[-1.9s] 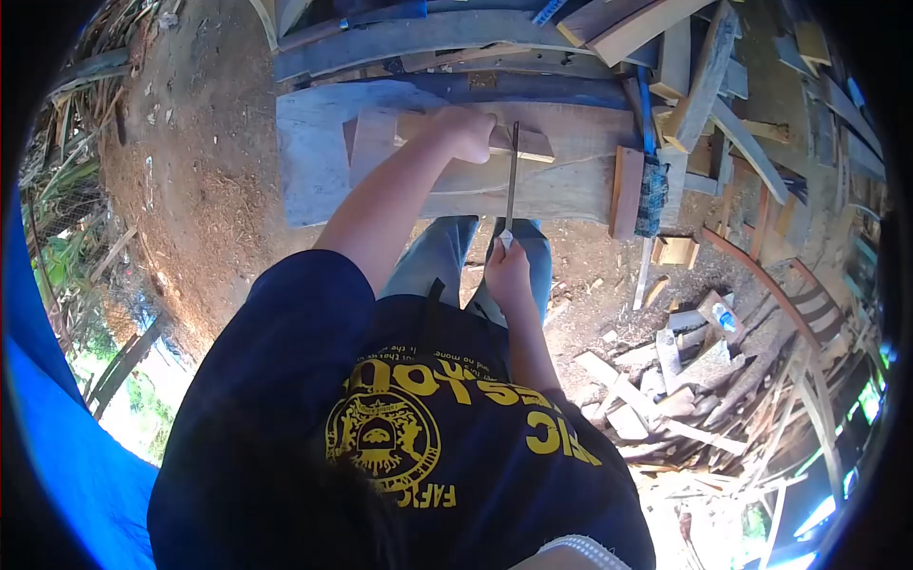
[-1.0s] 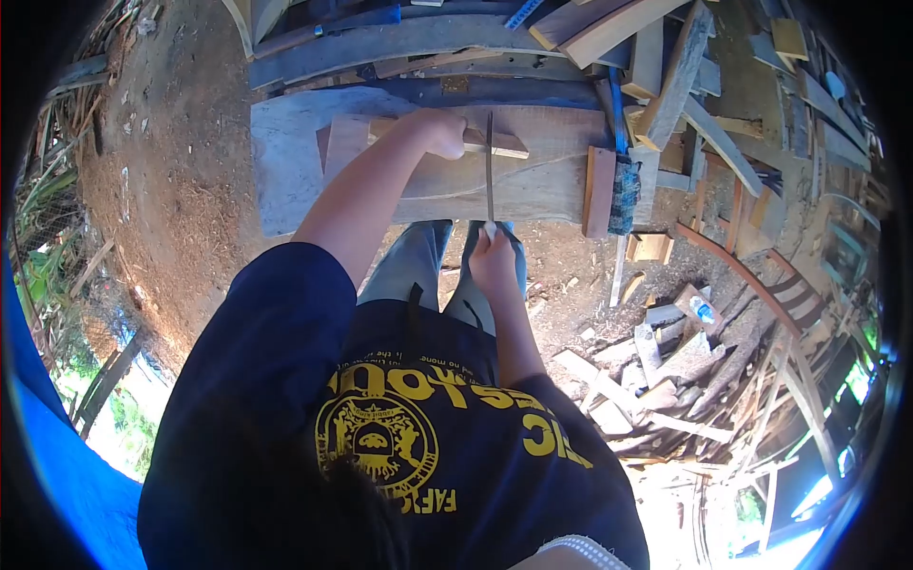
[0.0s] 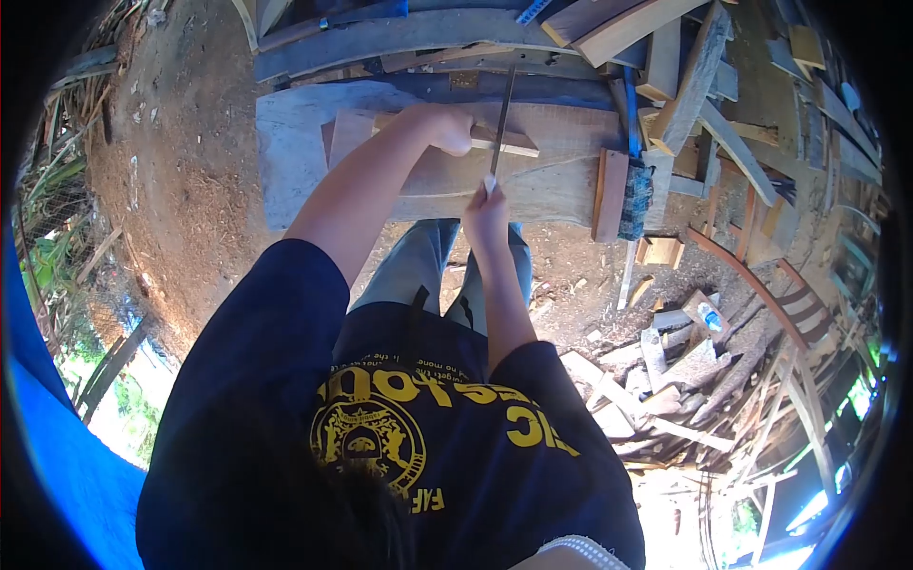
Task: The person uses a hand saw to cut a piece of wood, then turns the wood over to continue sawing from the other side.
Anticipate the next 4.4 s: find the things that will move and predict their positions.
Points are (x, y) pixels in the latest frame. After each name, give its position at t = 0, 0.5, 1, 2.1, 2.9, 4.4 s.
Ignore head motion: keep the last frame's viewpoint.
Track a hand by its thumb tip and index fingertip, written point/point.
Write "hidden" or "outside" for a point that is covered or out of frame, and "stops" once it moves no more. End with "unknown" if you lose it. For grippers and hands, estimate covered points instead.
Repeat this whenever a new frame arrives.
thin hand saw blade with white wrapped handle: (501, 125) (500, 170) (491, 150) (492, 139) (493, 144) (498, 168)
right hand: (476, 184)/(478, 182) (492, 228)/(495, 224) (492, 207)/(495, 208) (492, 197)/(497, 198) (493, 196)/(498, 198) (498, 226)/(502, 226)

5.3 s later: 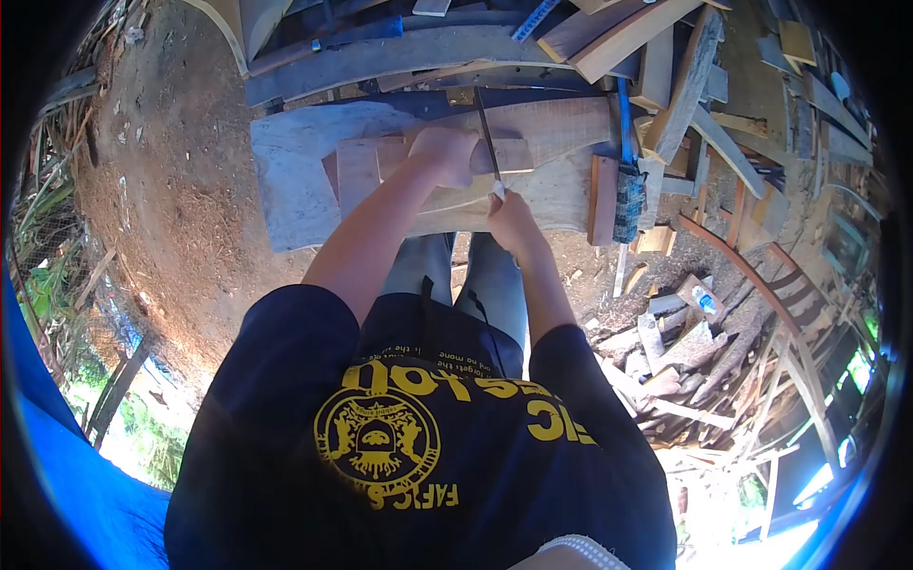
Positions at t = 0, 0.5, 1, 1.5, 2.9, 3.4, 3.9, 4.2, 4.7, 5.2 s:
thin hand saw blade with white wrapped handle: (486, 138) (498, 186) (496, 178) (486, 131) (490, 184) (488, 172) (483, 142) (482, 134) (484, 190) (490, 208)
right hand: (493, 202)/(494, 205) (500, 242)/(503, 236) (501, 235)/(504, 233) (489, 195)/(491, 194) (487, 237)/(490, 240) (484, 226)/(486, 218) (482, 209)/(486, 194) (479, 203)/(480, 196) (477, 243)/(477, 238) (490, 265)/(491, 256)

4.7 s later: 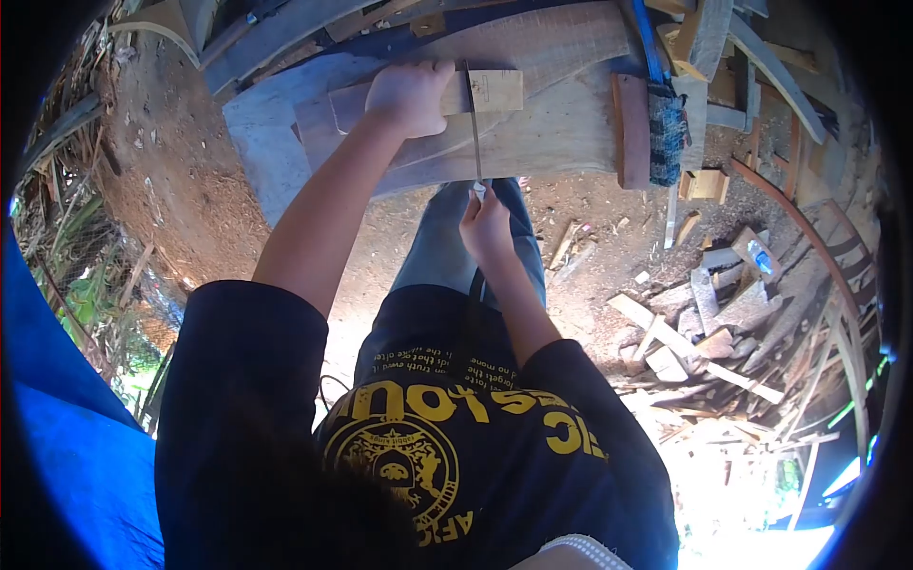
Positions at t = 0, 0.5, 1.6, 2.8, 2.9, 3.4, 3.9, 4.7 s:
thin hand saw blade with white wrapped handle: (475, 128) (485, 149) (657, 239) (648, 293) (641, 296) (649, 295) (678, 289) (705, 296)
short light wooden plank: (427, 95) (426, 97) (438, 149) (443, 161) (457, 160) (591, 278) (643, 479) outside
left hand: (436, 111)/(437, 79) (434, 114)/(438, 78) (438, 174)/(439, 167) (467, 167)/(459, 169) (472, 175)/(462, 171) (558, 354)/(584, 258) (569, 504)/(654, 447) outside/(606, 548)
right hand: (472, 194)/(474, 188) (490, 219)/(494, 208) (583, 341)/(600, 318) (603, 359)/(613, 344) (595, 360)/(603, 346) (595, 371)/(605, 358) (611, 355)/(620, 337) (634, 348)/(637, 336)

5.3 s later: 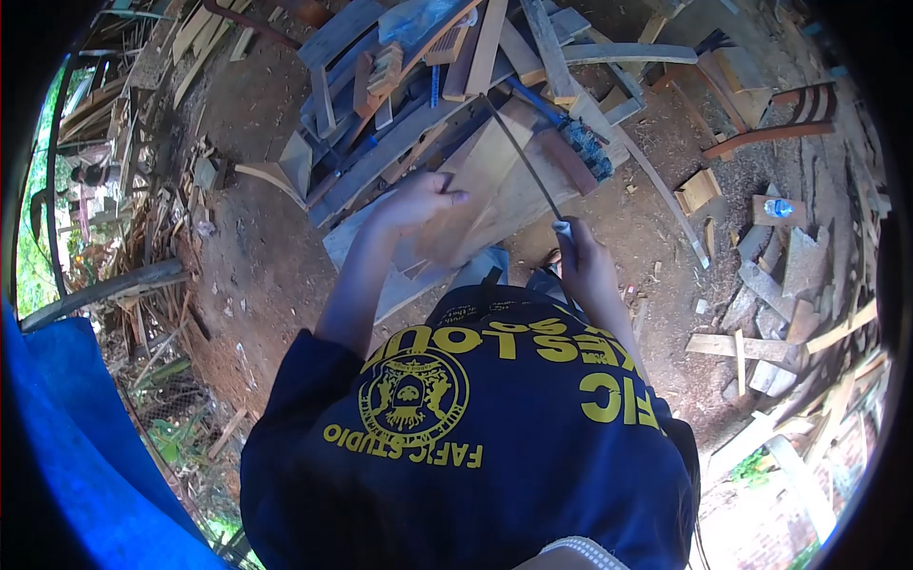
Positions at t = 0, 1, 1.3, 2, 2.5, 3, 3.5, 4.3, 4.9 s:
thin hand saw blade with white wrapped handle: (526, 161) (460, 185) (455, 183) (466, 203) (472, 211) (462, 193) (470, 200) (468, 199) (472, 205)
short light wooden plank: (476, 178) (442, 210) stops
left hand: (464, 198)/(468, 191) (444, 195)/(440, 204) (441, 189)/(437, 201) stops
right hand: (563, 238)/(564, 223) (477, 223)/(484, 222) (474, 219)/(480, 218) (482, 239)/(485, 237) (488, 253)/(489, 249) (478, 226)/(479, 223) (491, 233)/(494, 229) (480, 238)/(483, 235) (481, 241)/(484, 236)

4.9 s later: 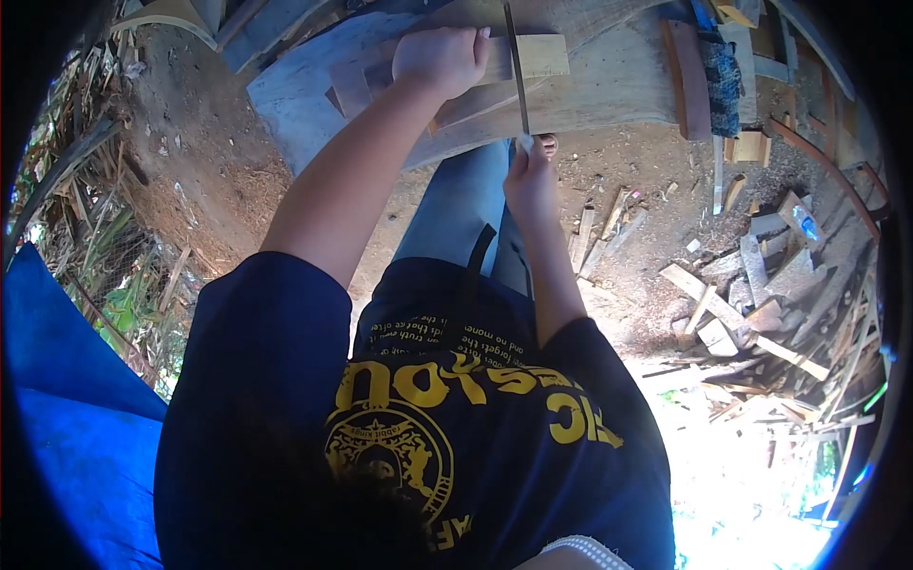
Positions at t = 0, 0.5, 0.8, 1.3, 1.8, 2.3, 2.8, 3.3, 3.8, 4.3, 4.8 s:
thin hand saw blade with white wrapped handle: (518, 74) (515, 60) (514, 68) (513, 49) (515, 49) (517, 67) (514, 54) (517, 84) (512, 48) (512, 66) (517, 63)
right hand: (519, 143)/(524, 132) (515, 126)/(517, 119) (512, 131)/(515, 122) (509, 112)/(511, 106) (507, 115)/(510, 110) (512, 133)/(513, 128) (505, 98)/(507, 92) (513, 152)/(520, 137) (509, 111)/(517, 95) (512, 135)/(518, 120) (517, 130)/(520, 128)

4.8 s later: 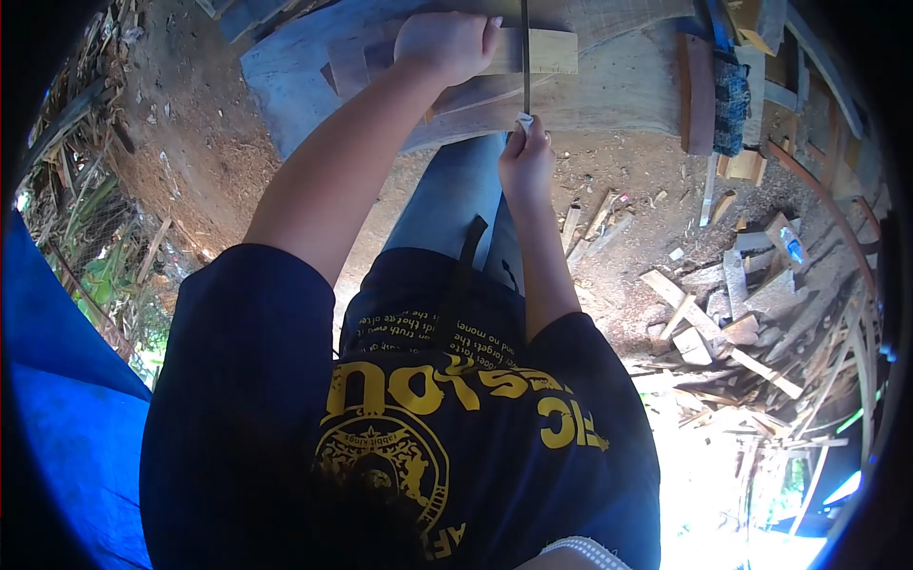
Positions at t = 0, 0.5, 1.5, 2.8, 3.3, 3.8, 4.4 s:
thin hand saw blade with white wrapped handle: (525, 57) (525, 70) (523, 48) (525, 64) (523, 23) (524, 35) (524, 52)
right hand: (517, 125)/(520, 123) (516, 140)/(519, 135) (516, 123)/(519, 117) (520, 138)/(520, 131) (514, 96)/(516, 87) (516, 104)/(517, 99) (516, 122)/(515, 116)

